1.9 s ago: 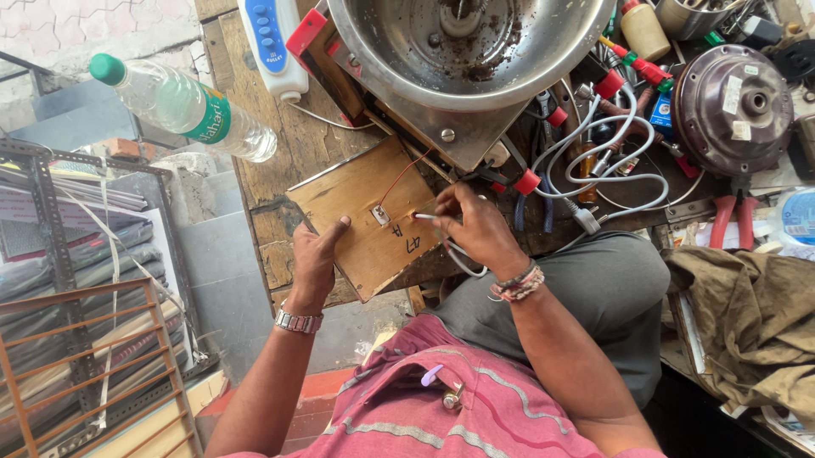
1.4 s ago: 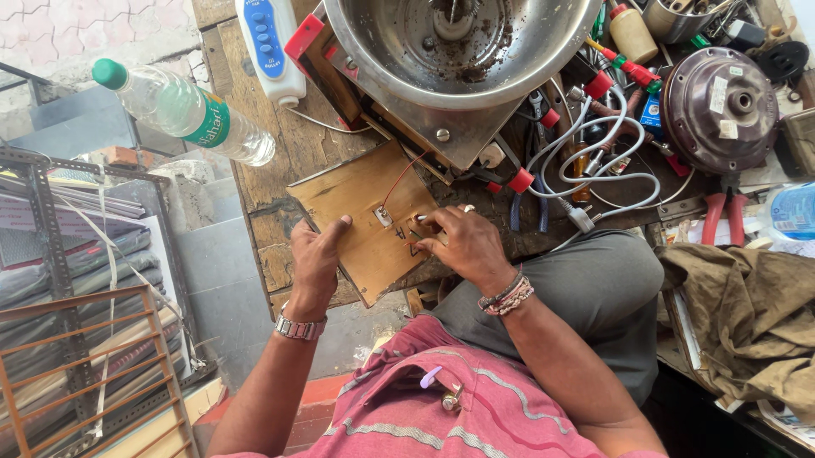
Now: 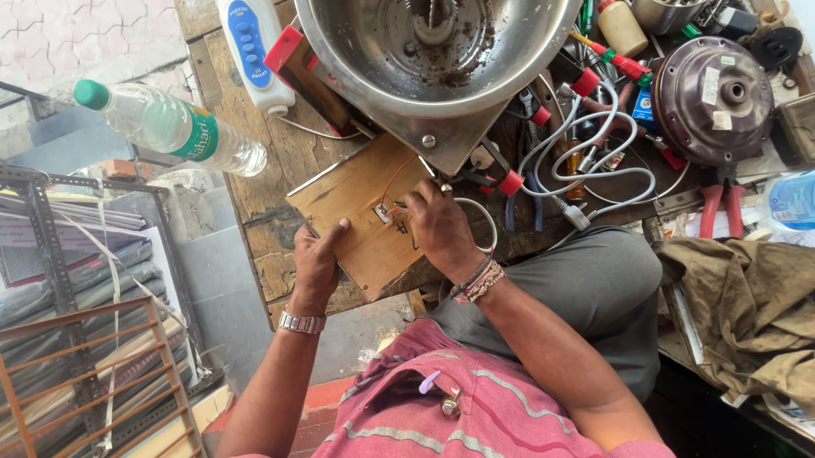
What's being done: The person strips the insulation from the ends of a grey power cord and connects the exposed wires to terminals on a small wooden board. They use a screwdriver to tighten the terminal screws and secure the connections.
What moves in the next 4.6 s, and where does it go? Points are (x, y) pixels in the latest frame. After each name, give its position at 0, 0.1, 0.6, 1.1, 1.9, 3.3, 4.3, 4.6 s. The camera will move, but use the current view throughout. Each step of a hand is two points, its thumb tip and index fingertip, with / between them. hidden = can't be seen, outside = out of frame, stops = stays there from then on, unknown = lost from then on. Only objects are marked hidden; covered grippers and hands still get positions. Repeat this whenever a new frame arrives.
grey power cord: (489, 221) (490, 221) (483, 225) (482, 224) (471, 225) (443, 266) (465, 241) (466, 243)
left hand: (342, 223)/(342, 208) (343, 223)/(342, 209) (344, 223)/(342, 210) (342, 223)/(344, 210) (339, 220)/(340, 206) (344, 218)/(344, 205) (374, 231)/(366, 214) (376, 229)/(370, 215)
right hand: (408, 213)/(406, 201) (407, 211)/(406, 201) (404, 212)/(404, 203) (401, 212)/(401, 204) (394, 210)/(393, 202) (393, 211)/(388, 203) (385, 227)/(389, 217) (384, 233)/(383, 220)

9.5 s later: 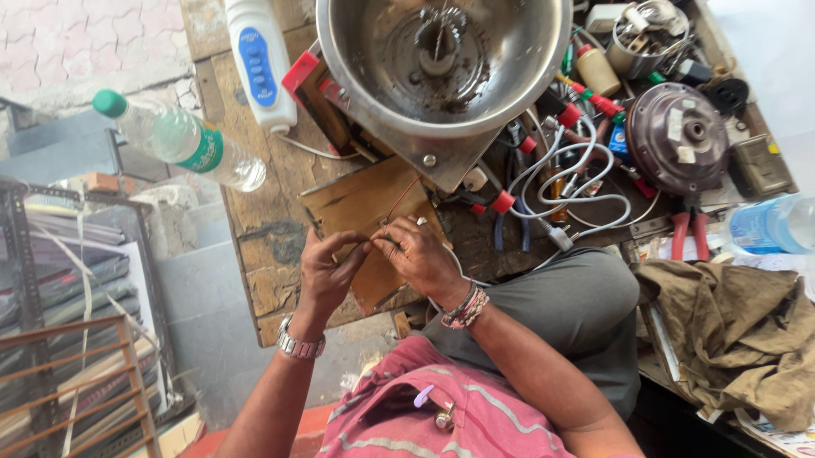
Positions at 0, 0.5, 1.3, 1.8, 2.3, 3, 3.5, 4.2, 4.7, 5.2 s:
grey power cord: (456, 262) (454, 261) (453, 259) (453, 260) (439, 292) (470, 259) (467, 258) (433, 289) stops
left hand: (368, 247)/(362, 239) (368, 249)/(359, 242) (365, 249)/(360, 244) (365, 246)/(359, 242) (361, 249)/(353, 224) (350, 252)/(331, 207) stops
right hand: (377, 245)/(377, 238) (376, 246)/(376, 240) (373, 248)/(374, 240) (373, 248)/(374, 240) (398, 236)/(399, 229) (400, 230)/(402, 222) (397, 233)/(397, 221) stops

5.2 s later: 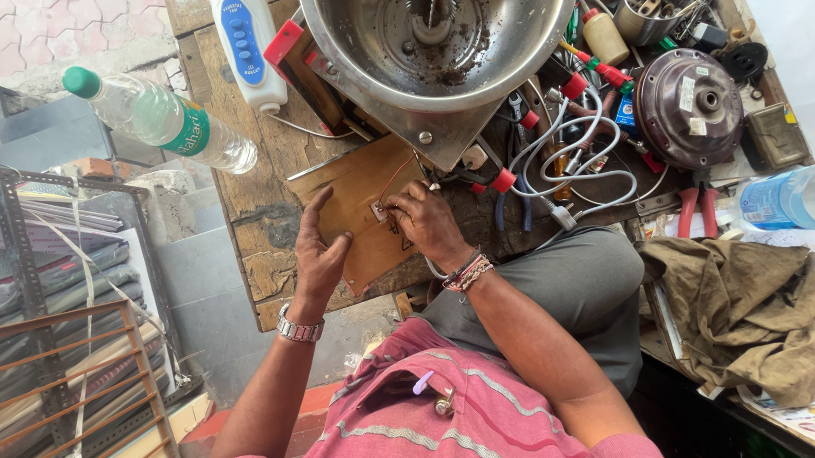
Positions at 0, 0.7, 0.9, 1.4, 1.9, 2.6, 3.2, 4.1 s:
grey power cord: (434, 271) (463, 255) stops
orange-handled screwdriver: (560, 173) (560, 173) (560, 173) (559, 163) (628, 203) (532, 229) (473, 229) (457, 208)
right hand: (392, 213)/(390, 203) (483, 226)/(493, 219) (571, 202)/(584, 195) (549, 192)/(578, 171) (628, 211)/(666, 197) (560, 234)/(605, 208) (492, 241)/(521, 213) (480, 217)/(493, 173)

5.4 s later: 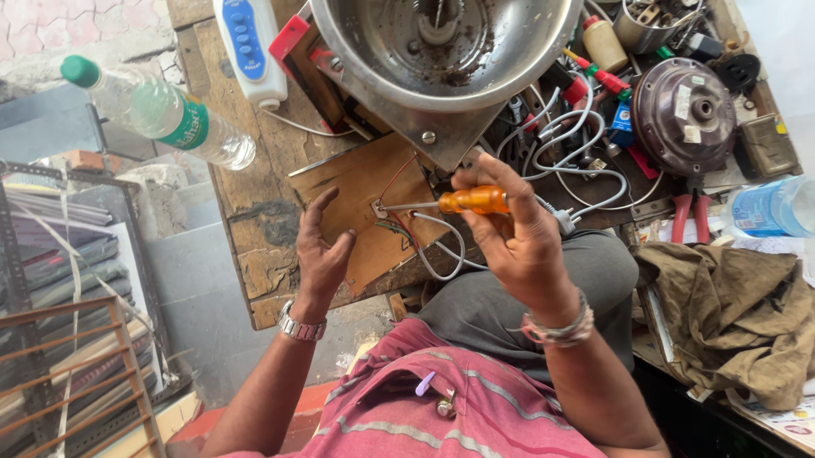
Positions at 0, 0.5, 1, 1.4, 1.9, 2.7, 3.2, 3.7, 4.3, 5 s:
right hand: (464, 219)/(486, 161) (453, 221)/(481, 172) (459, 224)/(482, 169) (453, 220)/(479, 174) (453, 217)/(480, 169) (440, 225)/(458, 189) (440, 225)/(459, 184) (450, 210)/(473, 168) (444, 212)/(457, 180) (450, 209)/(478, 169)

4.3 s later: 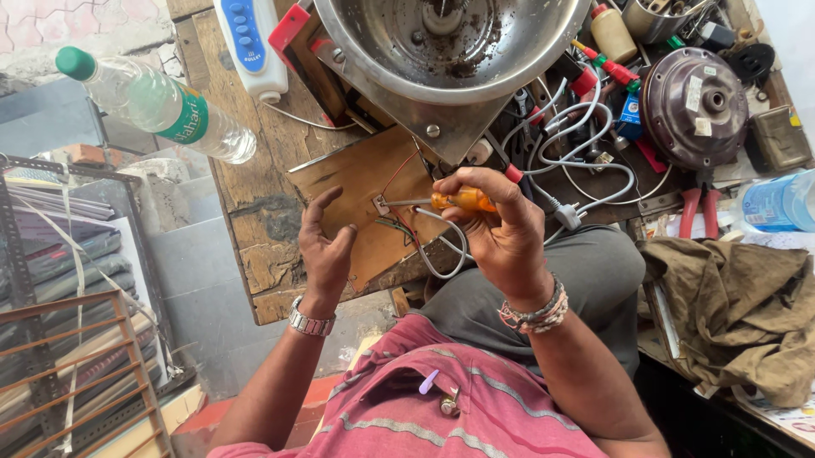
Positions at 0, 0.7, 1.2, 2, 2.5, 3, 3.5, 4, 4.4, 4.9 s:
grey power cord: (462, 256) (462, 256) (462, 256) (462, 256) (462, 256) (429, 290) (406, 286) (413, 275) (426, 269) (421, 267)
orange-handled screwdriver: (442, 200) (456, 203) (579, 190) (559, 181) stops
left hand: (349, 229)/(338, 192) (337, 222)/(326, 186) (334, 217)/(289, 178) (340, 225)/(332, 208) (366, 225)/(357, 209) (385, 223)/(385, 216) (370, 224)/(369, 219) (391, 225)/(391, 205) (393, 217)/(391, 212) (375, 208)/(374, 204)
right hand: (448, 207)/(462, 175) (454, 204)/(483, 163) (539, 217)/(526, 198) outside unknown

